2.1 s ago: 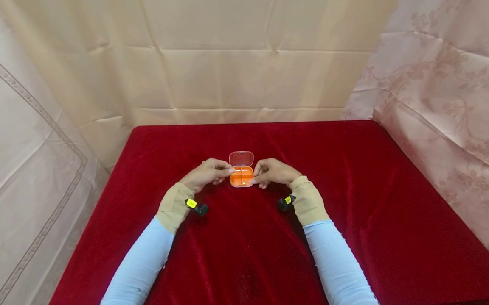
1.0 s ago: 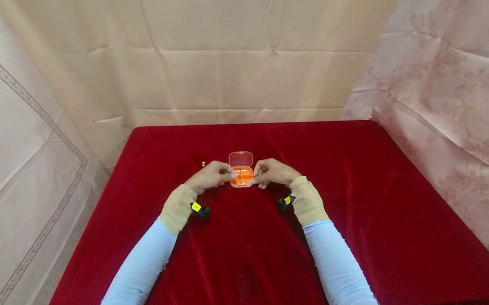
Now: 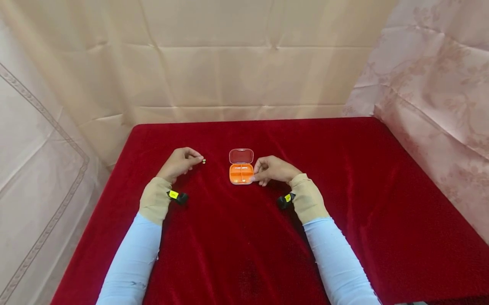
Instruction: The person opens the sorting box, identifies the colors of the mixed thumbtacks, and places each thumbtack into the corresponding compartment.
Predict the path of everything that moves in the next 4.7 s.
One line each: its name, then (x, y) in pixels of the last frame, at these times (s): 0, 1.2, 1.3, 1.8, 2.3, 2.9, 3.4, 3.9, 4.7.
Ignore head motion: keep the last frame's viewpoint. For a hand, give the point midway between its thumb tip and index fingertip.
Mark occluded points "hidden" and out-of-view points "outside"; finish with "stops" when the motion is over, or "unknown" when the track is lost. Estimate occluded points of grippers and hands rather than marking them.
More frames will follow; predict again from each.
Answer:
gold thumbtack: (203, 163) (203, 163) (203, 163) (205, 163) (208, 159) (211, 156) stops
left hand: (202, 158) (204, 162) (204, 162) (205, 162) (209, 161) (213, 159) stops

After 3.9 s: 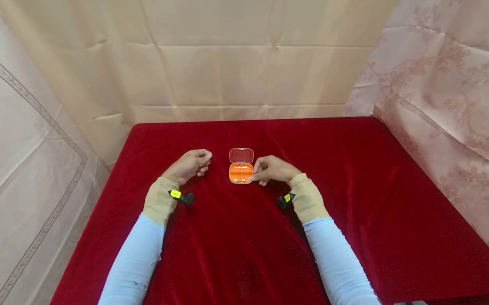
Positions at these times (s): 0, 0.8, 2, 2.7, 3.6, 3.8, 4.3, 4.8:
gold thumbtack: (210, 155) (212, 155) (217, 158) (221, 159) (225, 161) (226, 161) stops
left hand: (212, 157) (214, 158) (219, 161) (224, 163) (226, 164) stops

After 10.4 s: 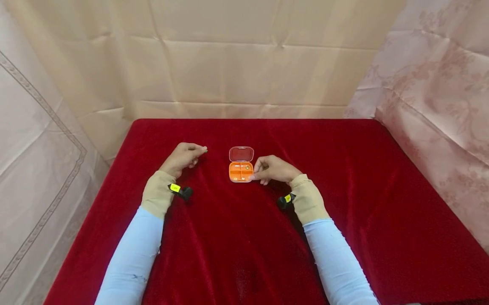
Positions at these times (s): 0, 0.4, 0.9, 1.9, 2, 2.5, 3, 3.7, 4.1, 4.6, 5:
green thumbtack: (206, 149) (207, 150) (208, 152) (209, 153) (210, 154) (213, 155) (216, 156) stops
left hand: (207, 151) (209, 151) (210, 153) (212, 155) (213, 155) (215, 156) (217, 157) stops

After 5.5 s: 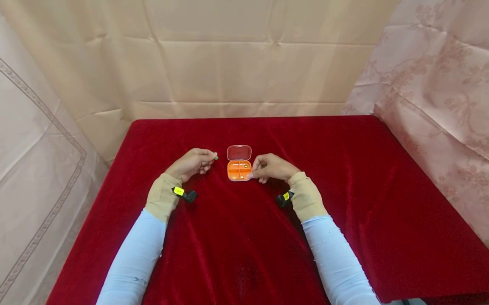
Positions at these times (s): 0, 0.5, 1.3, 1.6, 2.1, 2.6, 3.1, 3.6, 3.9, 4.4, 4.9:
green thumbtack: (217, 158) (219, 158) (224, 159) (225, 159) (228, 160) (230, 160) (232, 162) (233, 162) (234, 163) hidden hidden
left hand: (218, 158) (220, 158) (225, 159) (226, 160) (228, 162) (231, 163) (233, 163) (234, 163) (234, 163) (234, 163) (229, 156)

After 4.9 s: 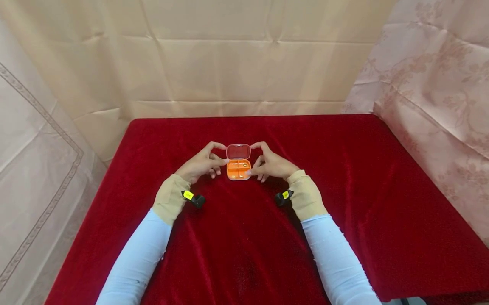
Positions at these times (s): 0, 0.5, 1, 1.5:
left hand: (228, 155) (230, 152) (231, 166) (231, 173)

